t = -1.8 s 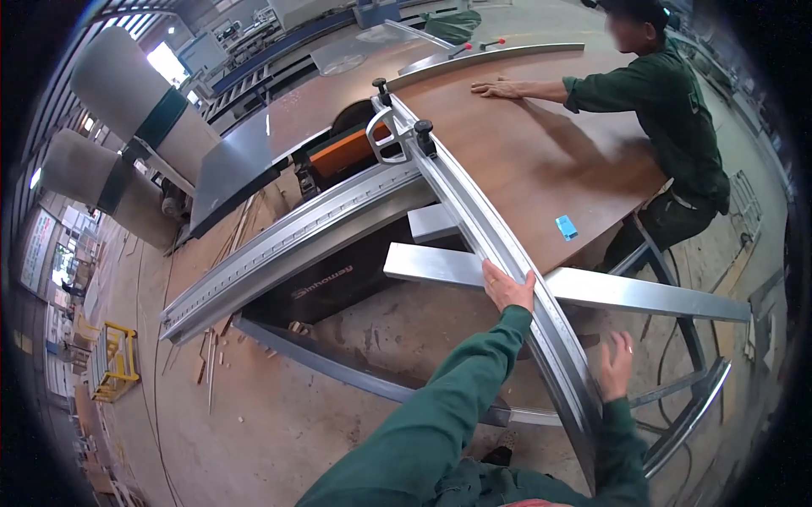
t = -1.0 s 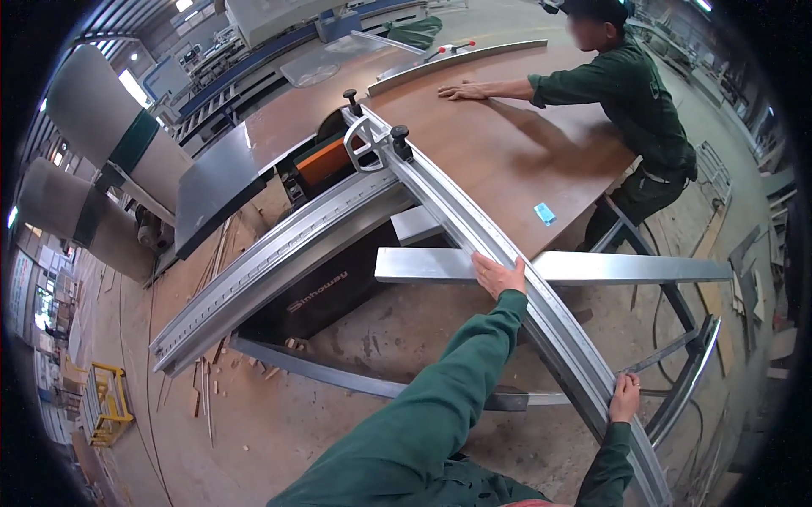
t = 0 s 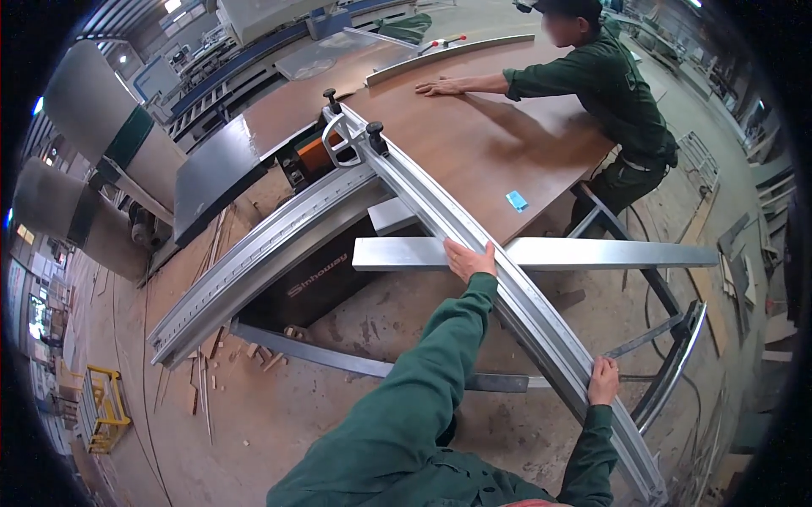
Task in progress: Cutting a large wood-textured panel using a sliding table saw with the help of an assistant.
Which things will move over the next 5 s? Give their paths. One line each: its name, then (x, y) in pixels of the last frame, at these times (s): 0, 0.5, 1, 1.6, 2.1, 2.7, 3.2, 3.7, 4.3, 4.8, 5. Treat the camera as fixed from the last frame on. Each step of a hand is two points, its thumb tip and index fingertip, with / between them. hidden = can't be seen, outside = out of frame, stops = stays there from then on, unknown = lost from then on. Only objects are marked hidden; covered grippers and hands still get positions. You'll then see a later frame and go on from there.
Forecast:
sliding saw carriage with aluminium crosscut fence: (495, 262) (478, 284) (506, 269) (489, 286) (462, 309) (384, 319) (360, 338) (338, 354) (305, 376) (296, 387) (280, 395)
large wood-textured panel: (486, 125) (471, 129) (502, 98) (488, 107) (468, 116) (382, 176) (359, 183) (336, 197) (295, 228) (286, 253) (262, 267)
left hand: (489, 243)/(444, 239) (471, 256)/(422, 253) (497, 242)/(441, 238) (476, 258)/(420, 254) (450, 275)/(393, 272) (379, 293)/(340, 289) (357, 309)/(317, 304) unknown
right hand: (601, 359)/(598, 364) (589, 383)/(588, 385) (626, 383)/(621, 386) (609, 401)/(603, 406) (588, 424)/(583, 427) (485, 415)/(488, 417) (464, 440)/(469, 440) (428, 460)/(436, 459) (395, 477)/(403, 479) (373, 487)/(381, 488) (361, 491)/(370, 491)

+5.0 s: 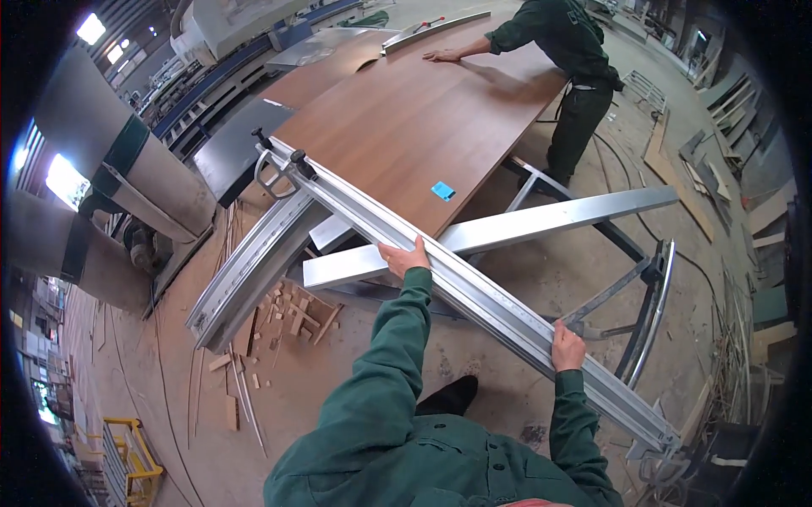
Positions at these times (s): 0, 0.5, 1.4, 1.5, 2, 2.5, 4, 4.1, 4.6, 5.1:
sliding saw carriage with aluminium crosscut fence: (436, 262) (414, 293) (374, 333) (370, 337) (343, 366) (327, 386) (273, 443) (271, 446) (268, 453) (252, 468)
large wood-textured panel: (431, 106) (411, 127) (363, 156) (359, 160) (325, 188) (299, 212) (219, 307) (215, 313) (210, 328) (188, 356)
left hand: (419, 239)/(378, 245) (398, 265)/(356, 271) unknown
right hand: (560, 323)/(559, 334) (541, 357)/(541, 364) (503, 409)/(505, 415) (499, 413)/(501, 418) (473, 441)/(478, 445) (452, 463)/(459, 464) outside outside outside outside

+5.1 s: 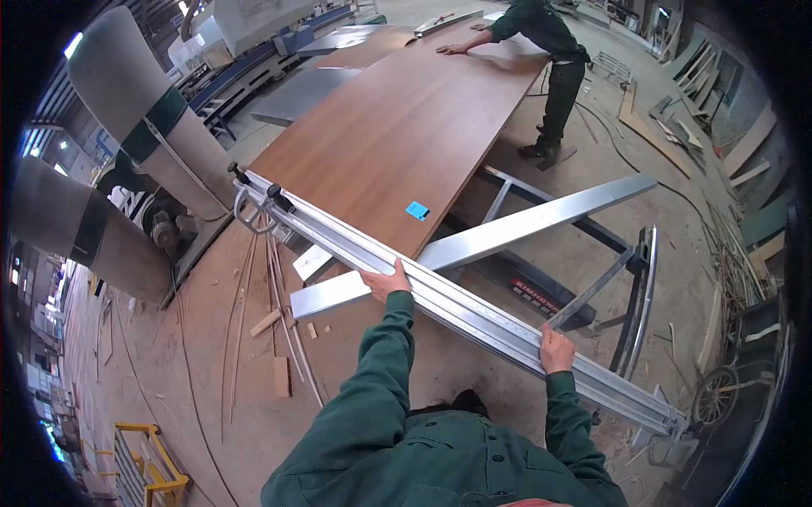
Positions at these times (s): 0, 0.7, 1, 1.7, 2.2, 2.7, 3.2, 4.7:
sliding saw carriage with aluminium crosscut fence: (419, 285) (391, 322) (382, 336) (361, 365) (348, 384) (331, 406) (316, 430) (273, 484)
large wood-textured panel: (411, 114) (381, 140) (369, 153) (343, 178) (326, 200) (302, 228) (282, 263) (203, 371)
left hand: (398, 261)/(357, 271) (372, 295)/(330, 305) (362, 309)/(322, 318) (343, 336)/(304, 343) (331, 354)/(293, 360) (315, 375)/(278, 378) unknown
right hand: (546, 326)/(546, 338) (523, 369)/(523, 380) (513, 386)/(514, 394) (492, 419)/(495, 424) (481, 438)/(484, 441) (459, 464)/(463, 466) (437, 492)/(443, 491) outside

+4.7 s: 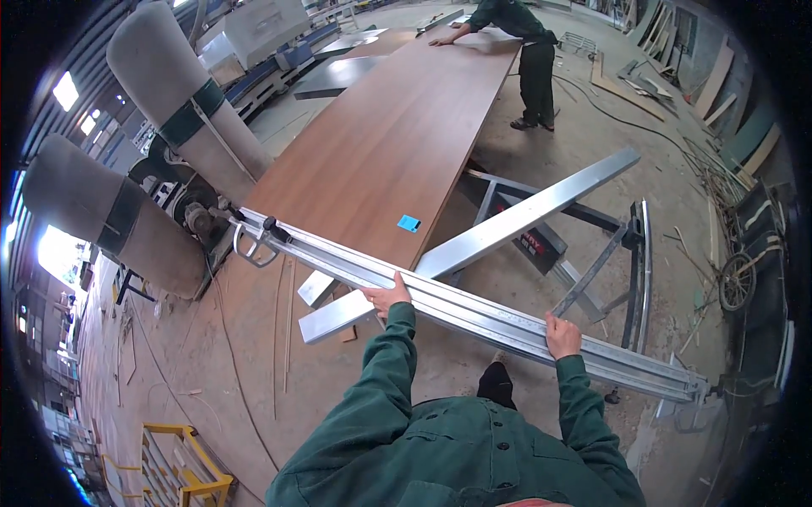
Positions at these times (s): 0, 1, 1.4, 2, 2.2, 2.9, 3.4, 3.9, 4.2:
sliding saw carriage with aluminium crosscut fence: (421, 293) (396, 348) (384, 369) (366, 405) (360, 418) (340, 455) (326, 486) (317, 500) outside
large wood-textured panel: (398, 122) (368, 162) (356, 178) (328, 220) (319, 237) (291, 285) (263, 324) (245, 347) (315, 250)
left hand: (399, 274)/(359, 291) (374, 324)/(333, 337) (363, 343)/(323, 357) (346, 376)/(308, 386) (340, 389)/(304, 397) (320, 423)/(285, 427) (308, 459)/(276, 457) (295, 474)/(262, 476) (306, 491)/(293, 483)
right hand: (549, 314)/(552, 328) (528, 375)/(532, 384) (518, 400)/(521, 407) (497, 441)/(502, 445) (490, 454)/(496, 457) (464, 496)/(469, 497) outside outside outside

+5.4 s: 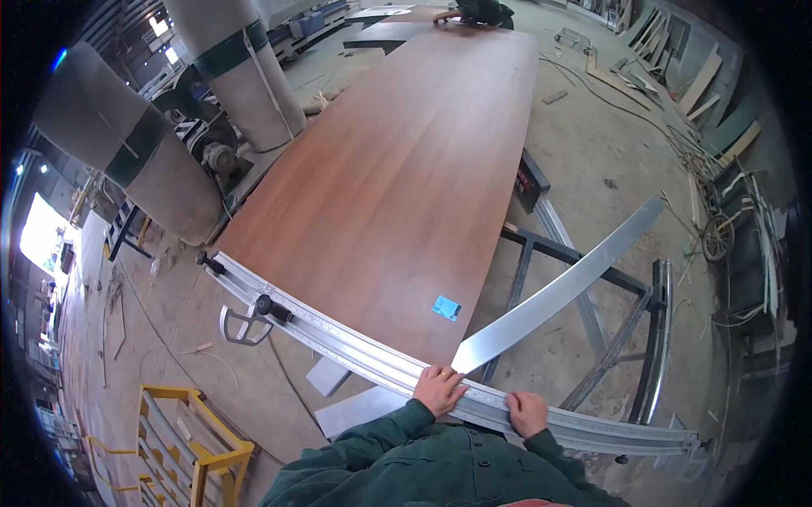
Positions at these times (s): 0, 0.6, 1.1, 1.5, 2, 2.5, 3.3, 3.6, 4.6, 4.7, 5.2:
sliding saw carriage with aluminium crosscut fence: (406, 375) (391, 371) (380, 369) (381, 365) (361, 350) (358, 355) (378, 356) (380, 354) (542, 286) (546, 274) (566, 201)
large wood-textured panel: (419, 146) (419, 146) (419, 146) (419, 146) (398, 134) (407, 145) (427, 136) (433, 135) (526, 104) (531, 98) (543, 73)
right hand: (511, 396)/(515, 398) (474, 383)/(484, 387) (471, 381)/(481, 385) (480, 387)/(485, 390) (475, 381)/(479, 378) (481, 387)/(485, 383) (477, 391)/(490, 374) (478, 384)/(493, 369) (592, 301)/(596, 300) (592, 285)/(596, 284) (613, 217)/(613, 217)

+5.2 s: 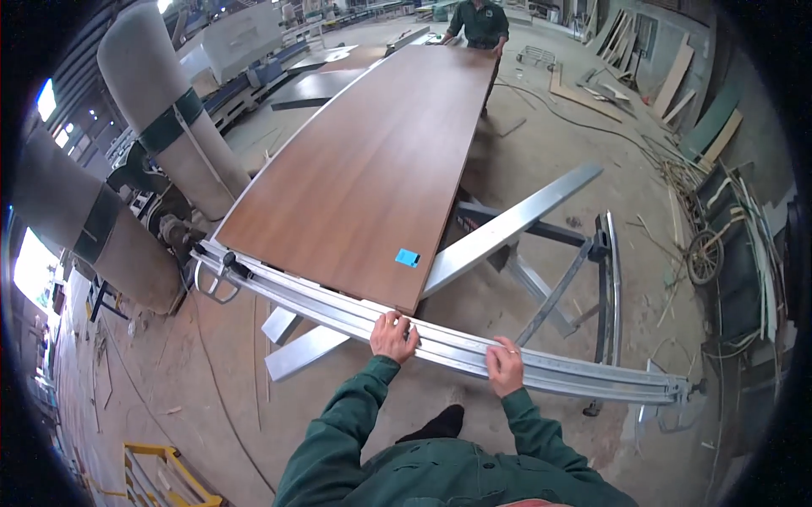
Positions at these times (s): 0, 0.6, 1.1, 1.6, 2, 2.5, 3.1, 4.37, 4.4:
sliding saw carriage with aluminium crosscut fence: (416, 340) (465, 199) (520, 149) (524, 110) (518, 87) (519, 70) (519, 60) (520, 43) (520, 41)
large wood-textured panel: (384, 146) (423, 76) (477, 59) (484, 47) (478, 41) (485, 33) (489, 30) (497, 18) (497, 17)
left hand: (413, 325)/(408, 322) (455, 194)/(447, 192) (505, 146)/(500, 147) (512, 106)/(509, 106) (511, 83)/(508, 83) (512, 66)/(510, 67) (513, 57)/(511, 57) (513, 41)/(511, 42) (514, 40)/(512, 41)
right hand: (493, 351)/(495, 350) (576, 223)/(577, 221) (592, 170)/(593, 170) (584, 124)/(585, 125) (570, 100)/(573, 101) (563, 78)/(567, 80) (558, 67)/(561, 68) (551, 50)/(553, 51) (551, 49)/(553, 50)

